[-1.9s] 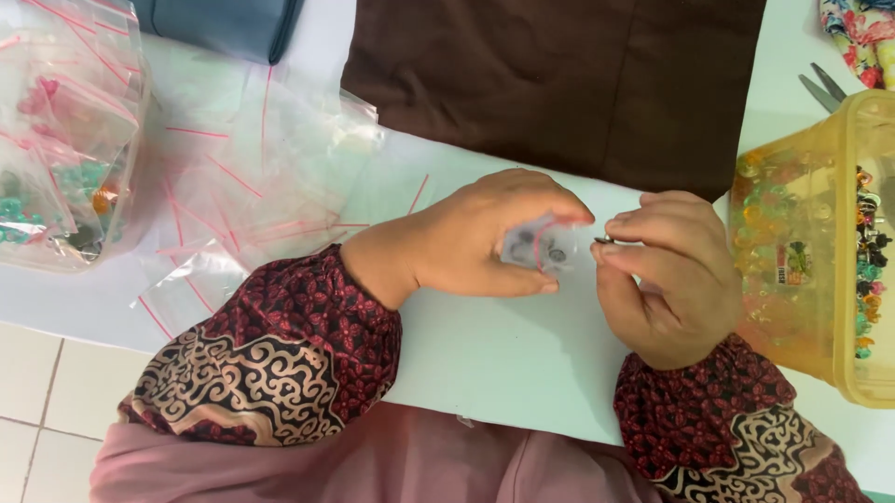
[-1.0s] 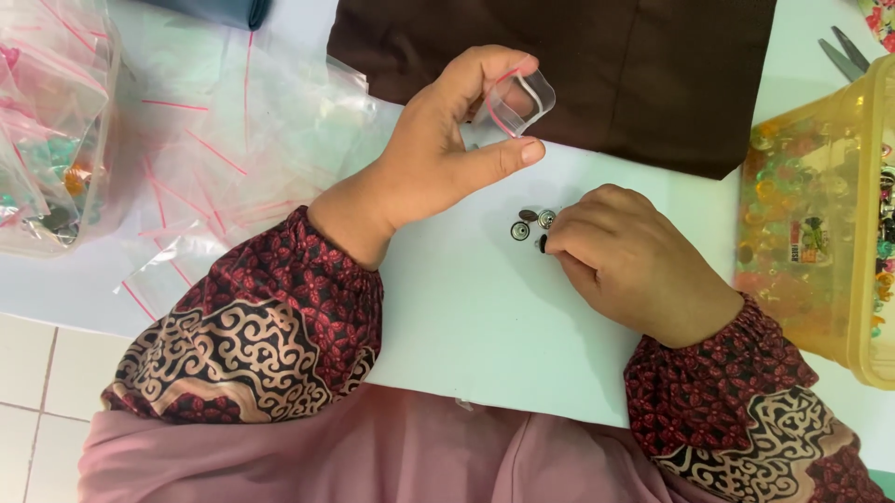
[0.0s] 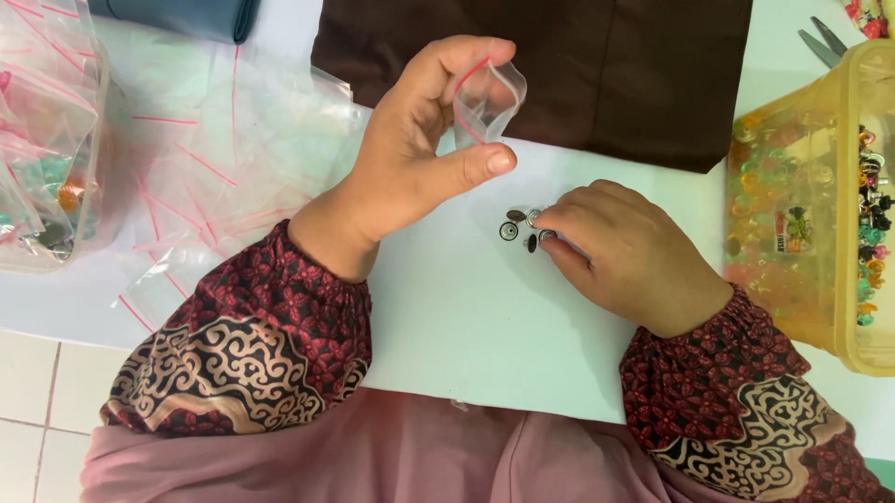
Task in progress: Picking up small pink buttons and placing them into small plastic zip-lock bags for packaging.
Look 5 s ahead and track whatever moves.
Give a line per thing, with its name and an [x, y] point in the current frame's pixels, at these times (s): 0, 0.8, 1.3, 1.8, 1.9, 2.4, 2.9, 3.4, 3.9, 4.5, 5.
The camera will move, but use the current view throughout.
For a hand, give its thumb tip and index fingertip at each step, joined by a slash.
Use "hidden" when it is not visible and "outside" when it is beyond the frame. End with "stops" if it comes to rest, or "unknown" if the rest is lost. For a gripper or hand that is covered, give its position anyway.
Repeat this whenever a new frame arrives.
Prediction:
small clear zip-lock bag: [484, 105] [541, 225] [464, 90] [475, 120] [496, 153] [511, 157] [426, 103] [479, 153] [538, 241] [505, 140] [529, 230]
dark metal button: [545, 236] [579, 231] hidden hidden hidden hidden hidden hidden hidden hidden hidden
dark metal button: [516, 215] [516, 215] [516, 215] [516, 215] [516, 215] [516, 215] [516, 215] [516, 215] hidden hidden [573, 230]
left hand: [510, 157]/[501, 52] [550, 267]/[574, 185] [492, 135]/[484, 38] [487, 162]/[507, 68] [515, 203]/[529, 105] [521, 216]/[542, 113] [372, 79]/[461, 20] [475, 178]/[525, 99] [551, 298]/[585, 211] [529, 184]/[532, 96] [547, 270]/[569, 193]
right hand: [545, 243]/[542, 232] [589, 234]/[591, 249] [576, 215]/[574, 223] [538, 248]/[527, 251] [552, 242]/[538, 246] [596, 218]/[606, 209] [543, 229]/[525, 203] [566, 216]/[549, 219] [600, 252]/[608, 258] [542, 234]/[500, 228] [601, 237]/[583, 248]

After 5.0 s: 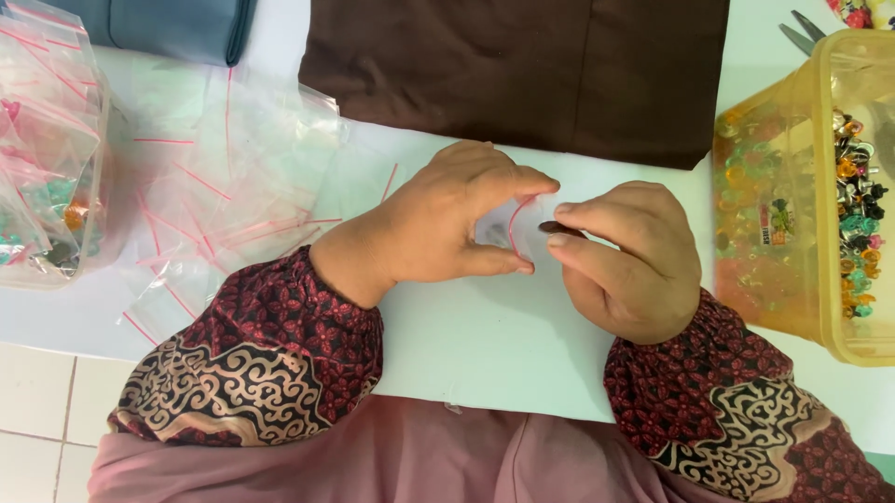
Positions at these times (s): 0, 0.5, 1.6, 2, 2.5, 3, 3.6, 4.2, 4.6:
small clear zip-lock bag: [512, 228] [449, 116] [498, 203] [506, 174] [561, 160] [561, 139] [585, 135] [580, 134] [582, 123]
left hand: [532, 267]/[548, 189] [470, 148]/[461, 57] [526, 244]/[533, 160] [536, 222]/[515, 136] [539, 208]/[524, 125] [527, 199]/[525, 171] [541, 201]/[549, 165] [528, 193]/[527, 175] [531, 180]/[531, 175]
right hand: [580, 232]/[562, 243] [515, 245]/[486, 248] [568, 226]/[560, 233] [501, 258]/[534, 201] [552, 194]/[549, 196] [551, 201]/[565, 167] [559, 194]/[575, 155] [559, 196]/[574, 161] [554, 200]/[581, 165]

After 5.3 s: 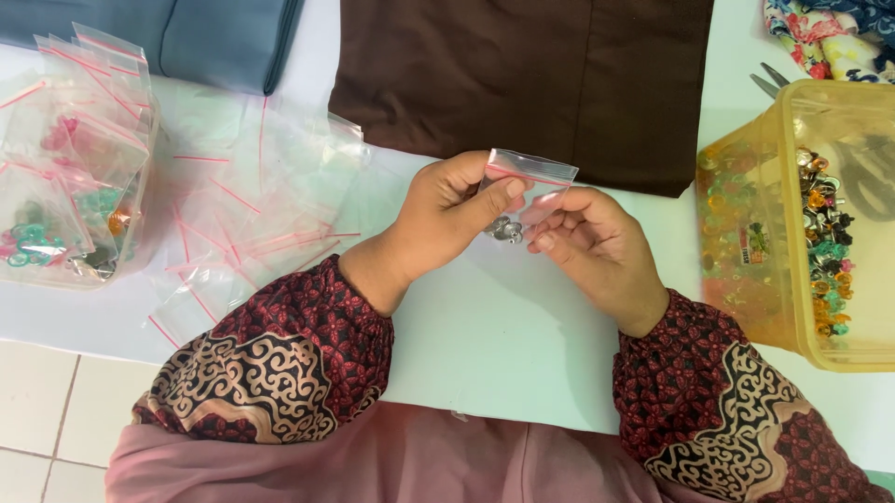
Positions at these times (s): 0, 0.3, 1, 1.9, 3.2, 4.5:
small clear zip-lock bag: [523, 193] [526, 214] [532, 219] [376, 207] [27, 259] hidden
left hand: [520, 185]/[526, 189] [533, 201]/[536, 208] [507, 219]/[524, 232] [326, 243]/[343, 183] outside outside/[755, 483]
right hand: [539, 240]/[542, 209] [560, 218]/[558, 207] [577, 219]/[576, 217] [417, 206]/[417, 200] [87, 155]/[77, 141] [743, 502]/[731, 479]

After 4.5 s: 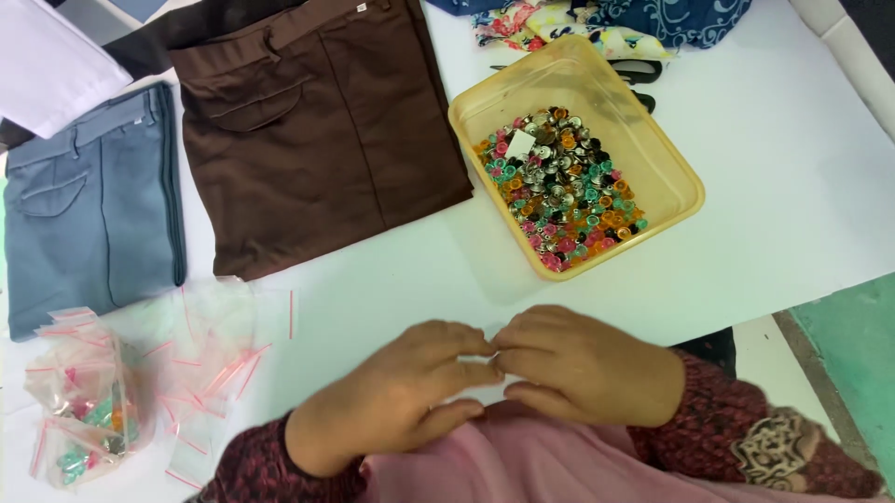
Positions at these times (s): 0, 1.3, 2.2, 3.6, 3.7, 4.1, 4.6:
small pink button: hidden hidden hidden [519, 91] [521, 92] [514, 100] [505, 111]
left hand: [481, 399]/[500, 366] [530, 129]/[561, 111] [523, 124]/[546, 120] [512, 101]/[529, 89] [512, 105]/[529, 88] [511, 104]/[532, 89] [539, 91]/[538, 81]
right hand: [504, 385]/[501, 371] [565, 201]/[575, 210] [565, 211]/[569, 224] [560, 231]/[563, 227] [564, 226]/[557, 222] [550, 211]/[548, 216] [554, 109]/[553, 106]

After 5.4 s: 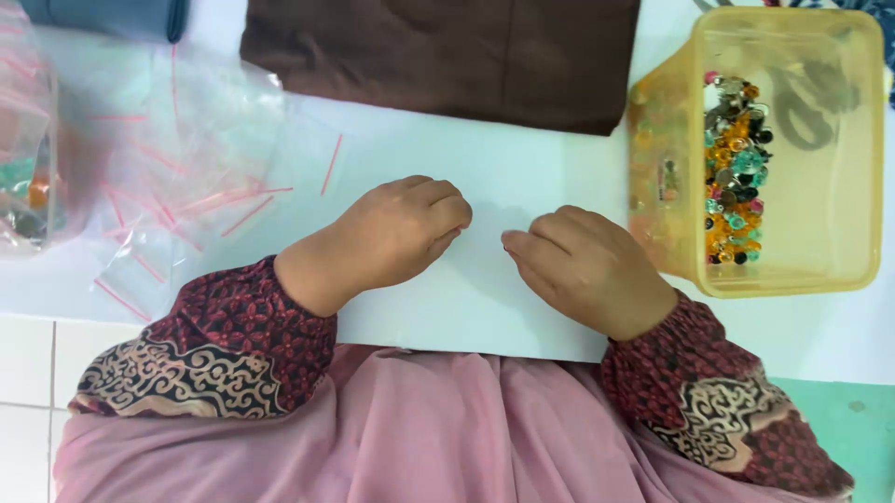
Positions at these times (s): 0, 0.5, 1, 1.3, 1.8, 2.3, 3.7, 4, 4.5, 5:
small pink button: [587, 192] [463, 230] stops
small pink button: hidden hidden hidden hidden hidden hidden hidden hidden [835, 82] [815, 99]
left hand: [455, 221]/[458, 225] [451, 237]/[455, 216] [685, 188]/[689, 179] [777, 107]/[794, 111] [758, 118]/[770, 121] [764, 116]/[769, 125] [768, 106]/[793, 113] [822, 93]/[855, 79] [815, 91]/[844, 85] [787, 100]/[839, 92]
right hand: [527, 245]/[514, 242] [481, 239]/[474, 221] [793, 166]/[775, 158] [705, 206]/[687, 208] [721, 202]/[712, 206] [696, 217]/[697, 217] [728, 200]/[724, 204] [801, 131]/[818, 127] [726, 195]/[741, 196] [706, 228]/[704, 231]

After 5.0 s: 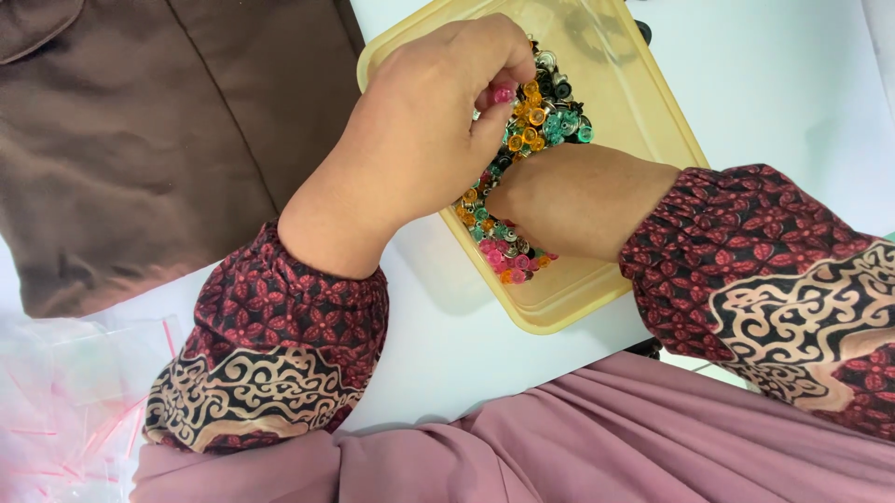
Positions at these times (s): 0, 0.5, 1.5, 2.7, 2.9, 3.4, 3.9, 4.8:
small pink button: [502, 95] [504, 93] [288, 321] hidden hidden hidden hidden hidden
left hand: [482, 104]/[514, 83] [482, 106]/[511, 96] [297, 318]/[282, 312] [290, 368]/[321, 373] [426, 244]/[460, 257] [468, 177]/[477, 185] [473, 176]/[483, 184] [462, 180]/[475, 169]
right hand: [538, 218]/[537, 223] [520, 210]/[536, 208] [291, 327]/[285, 324] [471, 280]/[441, 283] [531, 221]/[502, 228] [564, 203]/[541, 208] [554, 202]/[537, 206] [498, 195]/[510, 200]

